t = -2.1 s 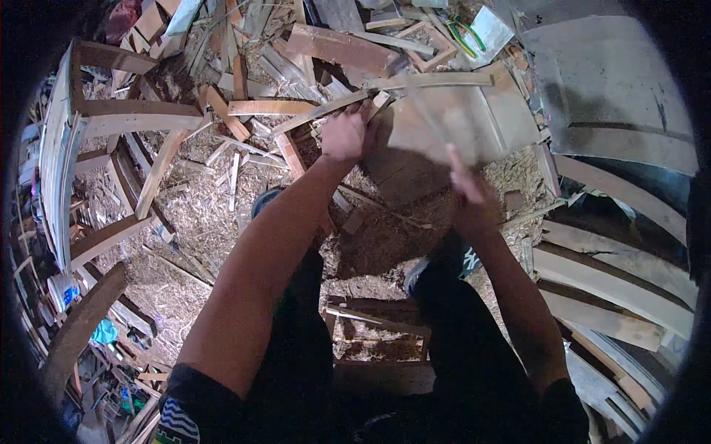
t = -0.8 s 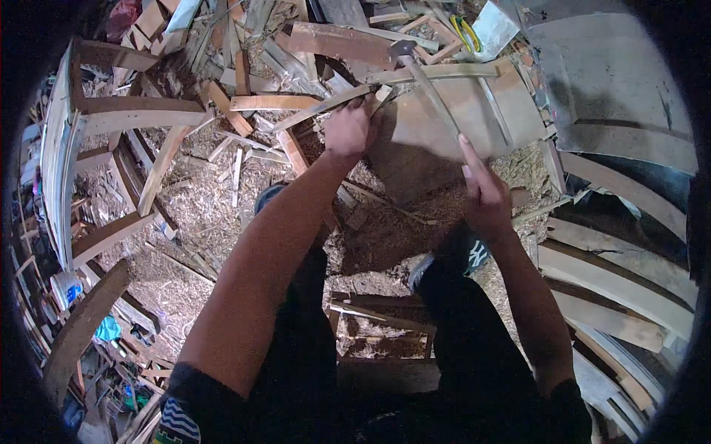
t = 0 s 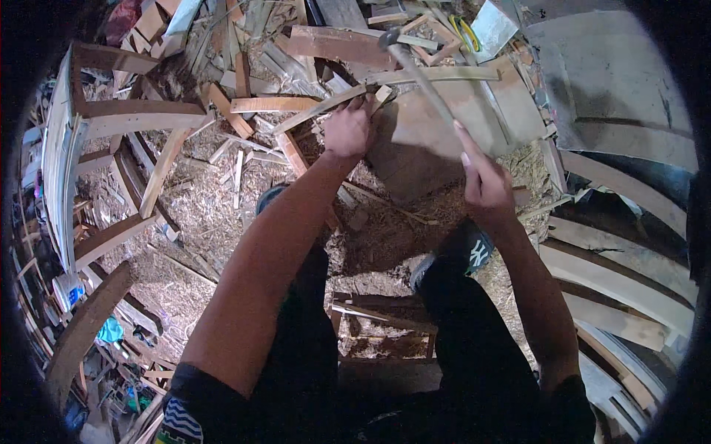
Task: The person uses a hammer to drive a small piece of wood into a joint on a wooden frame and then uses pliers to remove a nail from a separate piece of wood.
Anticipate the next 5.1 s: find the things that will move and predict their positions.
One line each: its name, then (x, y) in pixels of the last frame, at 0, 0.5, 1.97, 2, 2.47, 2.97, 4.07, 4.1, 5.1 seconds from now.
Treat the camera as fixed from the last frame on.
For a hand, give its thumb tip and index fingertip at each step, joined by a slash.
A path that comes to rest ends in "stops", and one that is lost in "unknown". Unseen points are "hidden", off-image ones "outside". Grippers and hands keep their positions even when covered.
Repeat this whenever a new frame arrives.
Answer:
wooden-handled claw hammer: (428, 91) (419, 103) (445, 118) (445, 117) (438, 109) stops
green and yellow pliers: (463, 30) (463, 30) (463, 30) (463, 30) (463, 30) (450, 27) (444, 177) stops
short wooden stick: (377, 102) (375, 101) (354, 105) (354, 104) (355, 91) (354, 80) (398, 137) (398, 137) (398, 154)
left hand: (374, 116)/(367, 97) (378, 113)/(369, 92) (348, 96)/(354, 97) (348, 96)/(354, 95) (346, 84)/(351, 74) (347, 70)/(356, 70) (397, 156)/(405, 115) (401, 158)/(410, 115) (405, 168)/(419, 129)
right hand: (463, 158)/(454, 123) (452, 160)/(442, 133) (475, 134)/(477, 122) (476, 133)/(477, 121) (480, 73)/(480, 63) (454, 34)/(463, 35) (467, 206)/(448, 184) (468, 210)/(447, 193) (450, 198)/(425, 196)

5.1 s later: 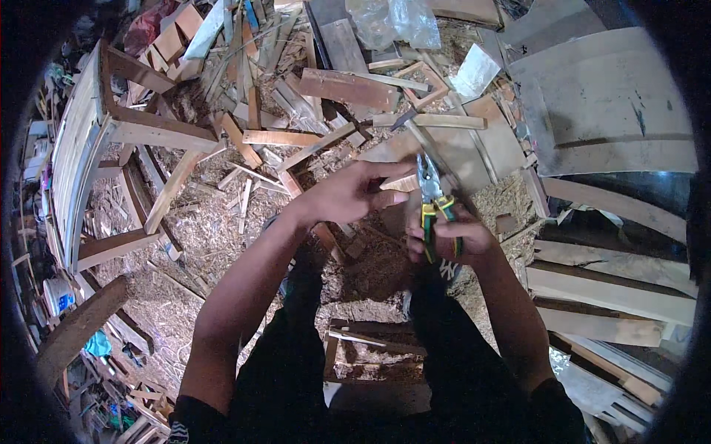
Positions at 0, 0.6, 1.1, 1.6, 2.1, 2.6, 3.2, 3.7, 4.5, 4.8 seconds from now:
green and yellow pliers: (435, 204) (446, 206) (436, 200) (438, 196) (434, 186) (423, 184) (415, 175) (433, 164) (435, 104) (434, 97)
short wooden stick: (396, 184) (400, 186) (397, 181) (401, 176) (399, 169) (397, 171) (389, 165) (389, 168) (382, 151) (376, 151)
left hand: (402, 196)/(414, 162) (403, 190)/(380, 172) (393, 177)/(359, 185) (404, 174)/(362, 178) (404, 164)/(364, 171) (400, 162)/(362, 171) (397, 156)/(366, 185) (386, 163)/(366, 186) (376, 153)/(353, 166) (370, 148)/(350, 167)
right hand: (441, 220)/(419, 220) (444, 216)/(440, 232) (415, 214)/(426, 223) (419, 204)/(429, 219) (418, 194)/(423, 202) (410, 189)/(425, 199) (408, 181)/(419, 187) (446, 172)/(452, 161) (438, 121)/(446, 102) (430, 103)/(437, 106)

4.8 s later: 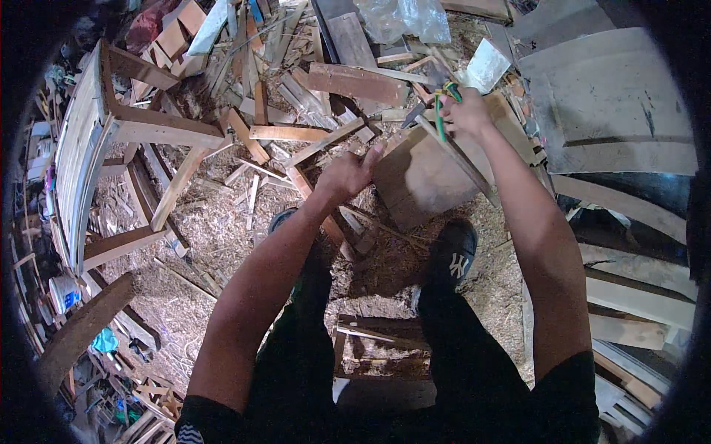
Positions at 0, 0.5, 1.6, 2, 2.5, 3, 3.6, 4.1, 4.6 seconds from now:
wooden-handled claw hammer: (457, 155) (457, 155) (444, 145) (432, 162) (433, 148) (438, 153) (435, 146) (433, 149) (437, 151)
green and yellow pliers: (444, 93) (465, 102) (451, 105) stops
left hand: (379, 144)/(359, 163) (383, 153)/(364, 155) (370, 158)/(363, 158) (373, 153)/(364, 158) stops
right hand: (439, 98)/(446, 102) (470, 105)/(464, 106) (461, 175)/(465, 158) (458, 191)/(458, 179) (456, 176)/(457, 163) (461, 180)/(465, 173) stops

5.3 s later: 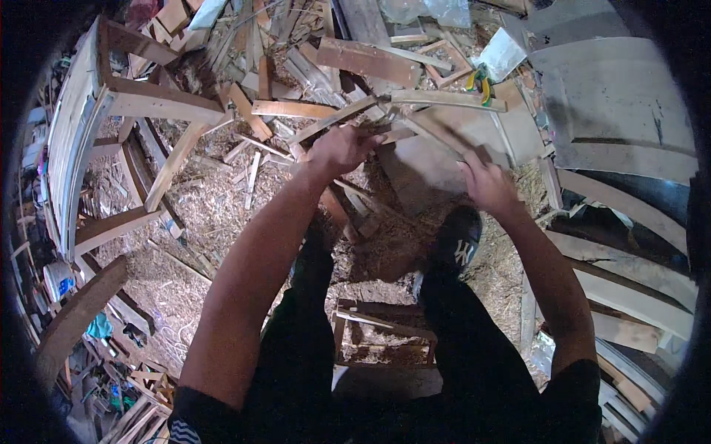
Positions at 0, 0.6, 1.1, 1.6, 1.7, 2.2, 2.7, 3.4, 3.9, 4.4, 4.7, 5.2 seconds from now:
wooden-handled claw hammer: (435, 135) (445, 143) (445, 140) (439, 144) (441, 140) (452, 135) (438, 142) (436, 127) (436, 114) (435, 136) (433, 126) (443, 107)
short wooden stick: (392, 135) (389, 135) (388, 133) (384, 136) (391, 136) (395, 134) (381, 125) stops
left hand: (382, 134)/(370, 137) (382, 137)/(371, 135) (380, 135)/(369, 140) (380, 135)/(367, 139) (382, 135)/(369, 140) (382, 137)/(372, 135) (372, 138)/(370, 119) (375, 141)/(371, 125) stops
right hand: (466, 165)/(470, 159) (469, 170)/(474, 164) (471, 168)/(472, 159) (469, 167)/(472, 160) (468, 168)/(472, 165) (472, 157)/(475, 151) (463, 173)/(462, 159) (458, 175)/(446, 140) (459, 171)/(451, 130) (456, 178)/(440, 143) (461, 170)/(446, 130) (464, 162)/(464, 120)

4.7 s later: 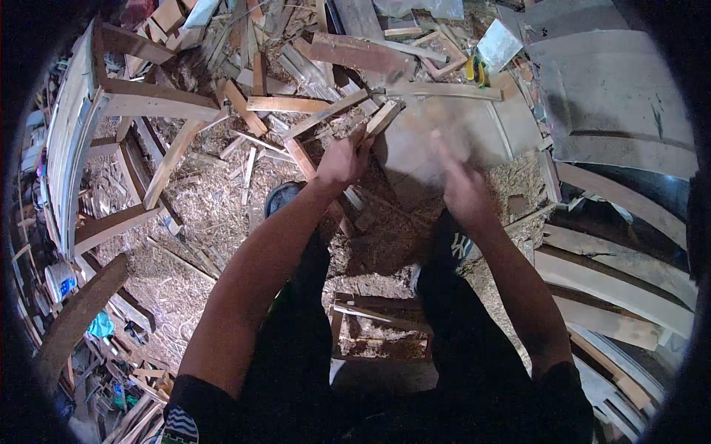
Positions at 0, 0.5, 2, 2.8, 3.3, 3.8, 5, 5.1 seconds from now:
wooden-handled claw hammer: (428, 120) (436, 100) (421, 127) (438, 132) (431, 116) (432, 137) (432, 97) (418, 131)
right hand: (457, 164)/(441, 123) (460, 155)/(458, 113) (453, 171)/(436, 134) (459, 164)/(445, 126) (456, 167)/(445, 134) (463, 156)/(458, 126) (458, 162)/(446, 121) (448, 170)/(427, 134)

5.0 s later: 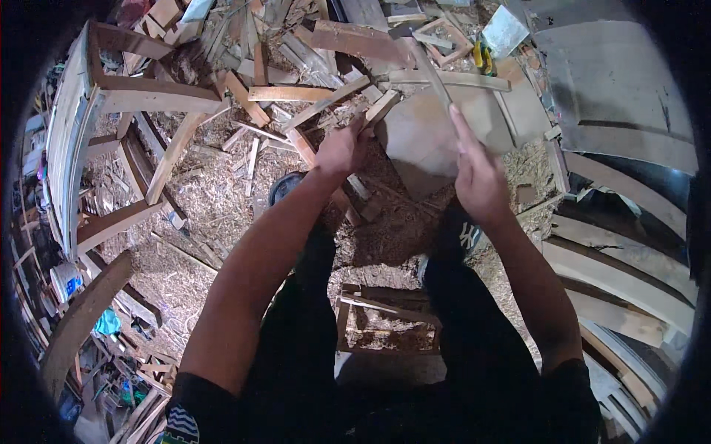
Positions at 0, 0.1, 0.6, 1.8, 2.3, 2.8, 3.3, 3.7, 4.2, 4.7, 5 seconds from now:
wooden-handled claw hammer: (437, 84) (423, 119) (441, 79) (435, 78) (409, 108) (426, 119) (443, 112) (458, 118) stops
green and yellow pliers: (482, 53) (482, 53) (482, 53) (482, 53) (482, 53) (482, 53) (482, 53) (482, 53) (488, 56) (477, 61) (458, 82)
short wooden stick: (377, 112) (376, 113) (376, 111) (373, 112) (368, 113) (375, 116) (369, 115) (355, 95) (374, 82) (386, 83) (397, 87)
left hand: (369, 129)/(363, 107) (369, 131)/(364, 108) (367, 132)/(362, 112) (362, 133)/(359, 119) (358, 130)/(353, 112) (370, 134)/(362, 118) (363, 128)/(353, 119) (360, 112)/(358, 113) (366, 90)/(380, 107) (375, 91)/(388, 109) (386, 95)/(400, 113)
right hand: (465, 150)/(452, 108) (454, 159)/(433, 122) (465, 142)/(458, 97) (461, 139)/(453, 95) (445, 152)/(426, 119) (455, 150)/(440, 115) (465, 146)/(459, 116) (487, 89)/(487, 85) (482, 54)/(489, 65) (502, 77)/(485, 70) (489, 114)/(447, 94)

